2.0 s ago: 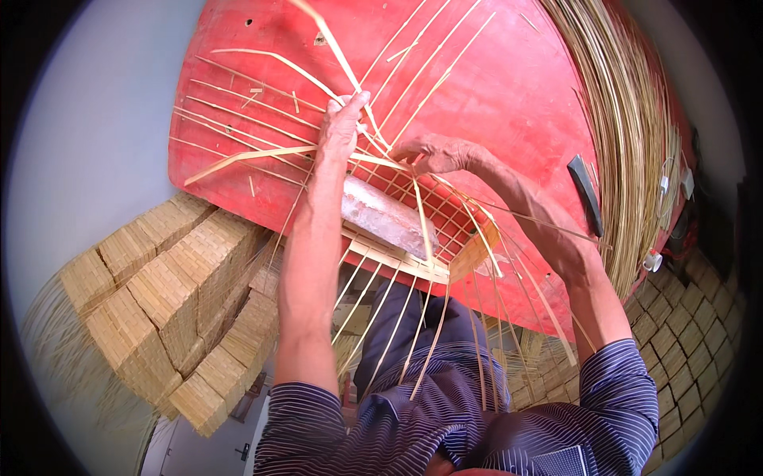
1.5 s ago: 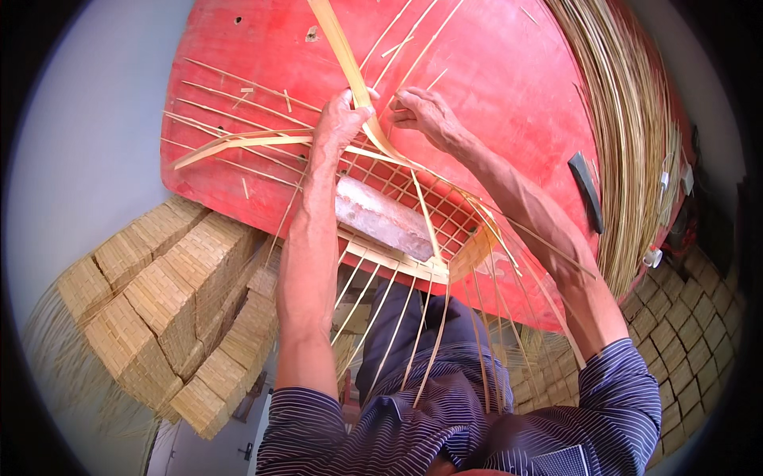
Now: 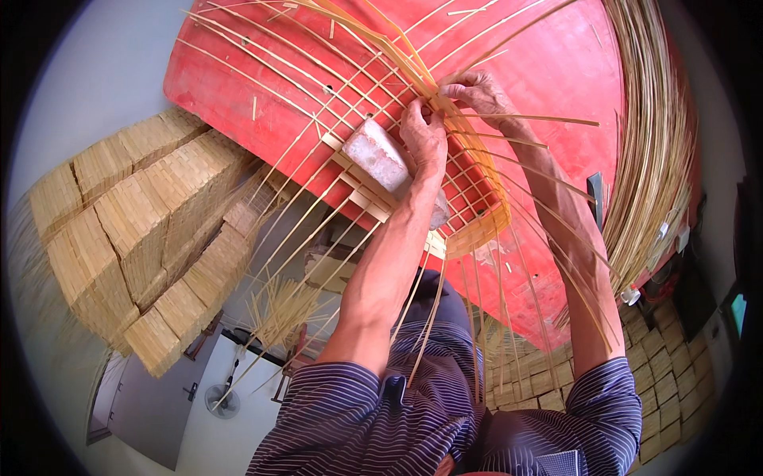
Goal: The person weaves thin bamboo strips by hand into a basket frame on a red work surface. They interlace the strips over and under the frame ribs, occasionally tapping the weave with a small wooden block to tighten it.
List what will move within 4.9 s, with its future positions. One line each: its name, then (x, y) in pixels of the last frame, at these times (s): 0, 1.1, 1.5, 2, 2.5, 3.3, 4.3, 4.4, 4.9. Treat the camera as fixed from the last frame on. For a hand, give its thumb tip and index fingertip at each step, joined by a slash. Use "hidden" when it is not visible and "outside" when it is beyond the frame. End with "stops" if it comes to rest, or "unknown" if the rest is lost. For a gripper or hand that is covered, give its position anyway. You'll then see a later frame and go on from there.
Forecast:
flat bamboo weaving strips: (381, 45) (364, 28) (342, 16) (357, 34) (395, 22) (413, 22) (358, 13) (348, 14) (349, 29)
left hand: (442, 109)/(426, 98) (394, 48)/(389, 37) (388, 48)/(394, 44) (382, 67)/(379, 58) (417, 53)/(397, 34) (426, 36)/(429, 21) (397, 37)/(409, 36) (395, 33)/(403, 31) (382, 57)/(364, 59)
right hand: (446, 89)/(440, 90) (441, 113)/(437, 107) (436, 109)/(434, 103) (434, 101)/(428, 91) (428, 114)/(418, 95) (435, 29)/(415, 39) (422, 83)/(423, 82) (421, 83)/(423, 83) (422, 87)/(416, 83)

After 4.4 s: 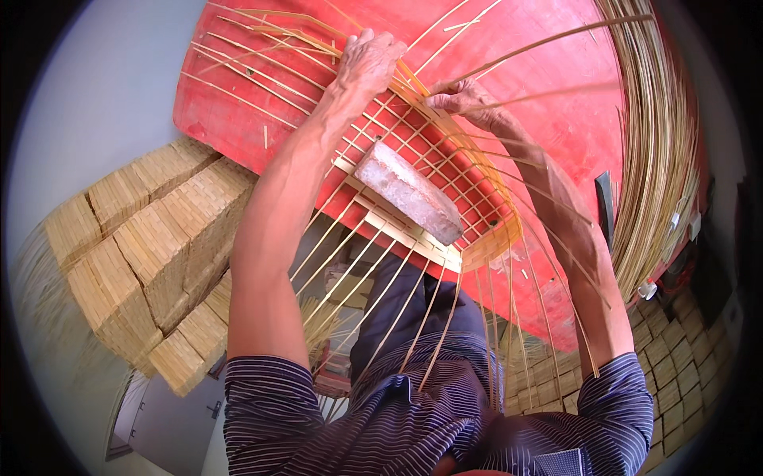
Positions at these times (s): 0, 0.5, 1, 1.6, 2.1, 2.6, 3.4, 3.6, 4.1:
flat bamboo weaving strips: (346, 39) (348, 55) (342, 75) (316, 57) (356, 29) (377, 27) (332, 53) (326, 55) (352, 54)
left hand: (394, 55)/(400, 52) (383, 80)/(366, 83) (363, 66)/(371, 50) (360, 73)/(356, 53) (380, 33)/(374, 33) (387, 41)/(393, 33) (402, 71)/(410, 64) (386, 94)/(378, 81) (414, 93)/(404, 90)
right hand: (424, 103)/(426, 101) (425, 106)/(419, 102) (414, 121)/(411, 109) (422, 114)/(406, 91) (417, 106)/(401, 93) (419, 47)/(408, 47) (400, 77)/(392, 74) (402, 71)/(399, 76) (419, 77)/(415, 81)

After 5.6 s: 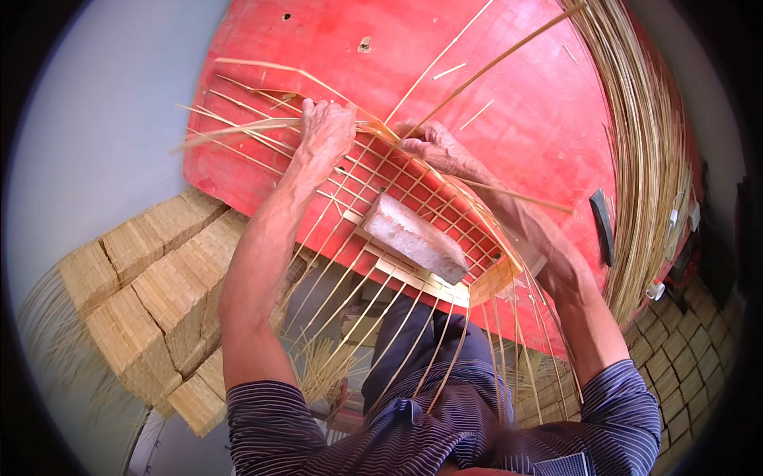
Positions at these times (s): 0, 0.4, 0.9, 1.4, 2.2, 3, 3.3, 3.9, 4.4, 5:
flat bamboo weaving strips: (316, 113) (314, 88) (319, 100) (334, 68) (320, 88) (325, 100) (331, 95) (336, 99) (301, 78) (338, 65)
woven bamboo basket frame: (427, 221) (423, 222) (427, 223) (420, 222) (425, 219) (425, 219) (430, 221) (432, 222) (404, 241) (417, 216)
left hand: (348, 121)/(347, 114) (347, 99)/(350, 100) (365, 114)/(336, 116) (358, 69)/(344, 65) (363, 83)/(350, 77) (401, 132)/(382, 133) (401, 132)/(382, 133) (398, 130)/(378, 130) (325, 104)/(326, 86) (371, 82)/(379, 67)
right hand: (398, 145)/(390, 134) (401, 147)/(390, 136) (399, 149)/(385, 136) (407, 122)/(399, 121) (385, 96)/(377, 91) (388, 103)/(385, 109) (387, 103)/(385, 109) (403, 100)/(399, 104) outside (413, 100)/(415, 112)

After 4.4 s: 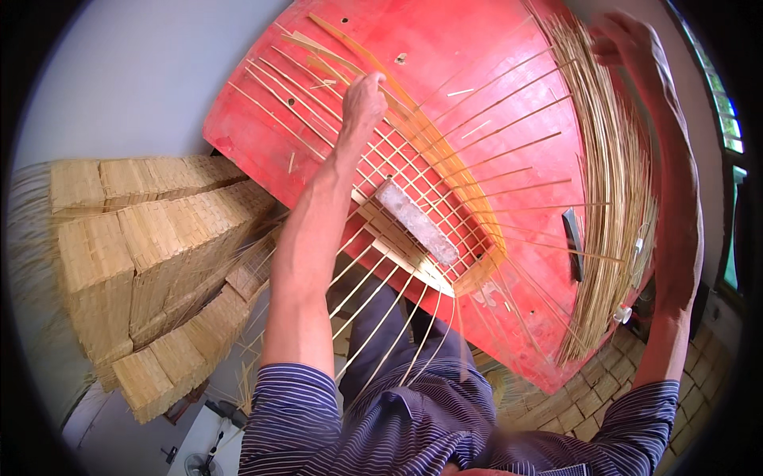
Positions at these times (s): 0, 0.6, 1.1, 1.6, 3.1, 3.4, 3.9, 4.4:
flat bamboo weaving strips: (364, 65) (389, 68) (383, 79) (365, 70) (358, 90) (374, 94) (389, 108) (394, 116)
left hand: (376, 91)/(380, 78) (412, 88)/(420, 79) (414, 103)/(404, 105) (386, 76)/(379, 76) (366, 95)/(372, 104) (389, 98)/(385, 104) (402, 125)/(400, 118) (405, 134)/(401, 122)
right hand: (592, 32)/(586, 32) (442, 109)/(441, 120) (440, 116)/(433, 122) (429, 117)/(427, 124) (427, 118)/(426, 125) (425, 118)/(426, 122) (421, 121)/(424, 124) (418, 125)/(419, 125)

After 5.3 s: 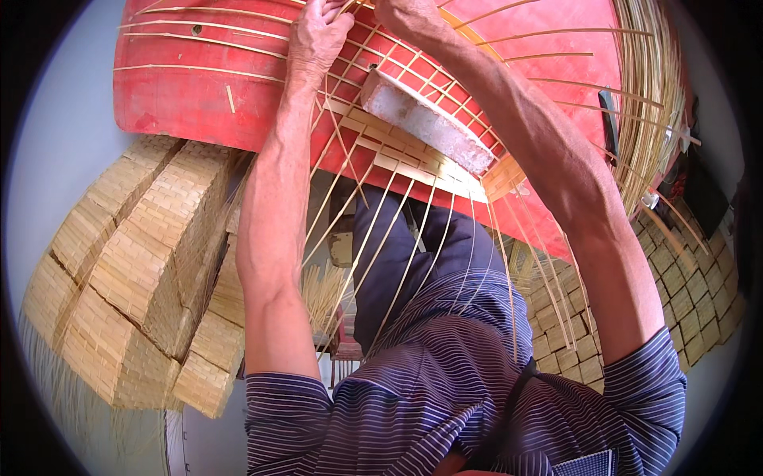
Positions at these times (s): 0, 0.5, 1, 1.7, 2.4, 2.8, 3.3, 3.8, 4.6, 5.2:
flat bamboo weaving strips: (328, 6) (320, 4) outside outside (288, 14) outside (296, 23) (296, 31) (274, 23) (252, 32)
left hand: (346, 17)/outside (337, 7)/outside (337, 7)/outside outside (339, 37)/(323, 38) outside (344, 26)/(297, 31) (342, 31)/(334, 18) (328, 12)/outside (279, 20)/(308, 32)
right hand: outside/(376, 4) outside outside outside outside outside outside (374, 5)/outside outside outside

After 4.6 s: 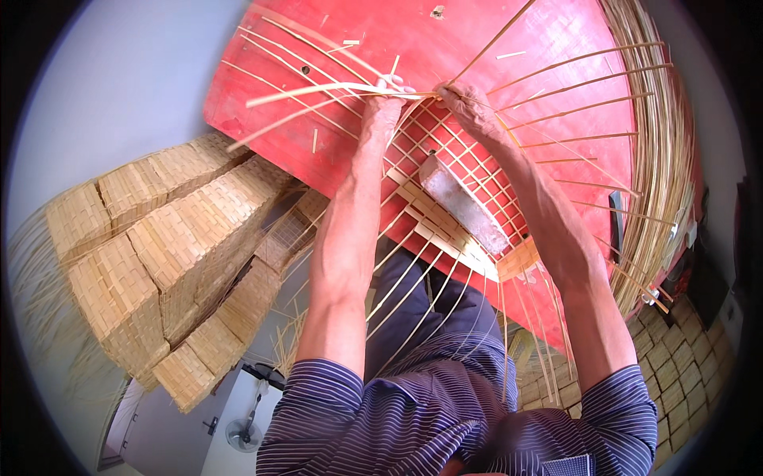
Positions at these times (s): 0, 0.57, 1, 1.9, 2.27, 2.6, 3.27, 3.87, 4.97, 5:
flat bamboo weaving strips: (364, 90) (346, 92) (374, 119) (391, 102) (395, 96) (392, 102) (378, 100) (375, 116) (330, 154) (325, 156)
left hand: (406, 94)/(398, 79) (370, 90)/(388, 107) (414, 125)/(406, 106) (415, 130)/(413, 99) (416, 118)/(413, 100) (414, 125)/(411, 100) (394, 125)/(396, 100) (407, 127)/(412, 103) (372, 105)/(371, 83) (366, 105)/(365, 84)
right hand: (440, 91)/(434, 92) (440, 89)/(435, 92) (445, 100)/(430, 90) (427, 92)/(423, 90) (431, 89)/(439, 99) (428, 93)/(435, 99) (411, 90)/(407, 95) (437, 123)/(443, 120) (426, 96)/(428, 102) (425, 95)/(427, 102)

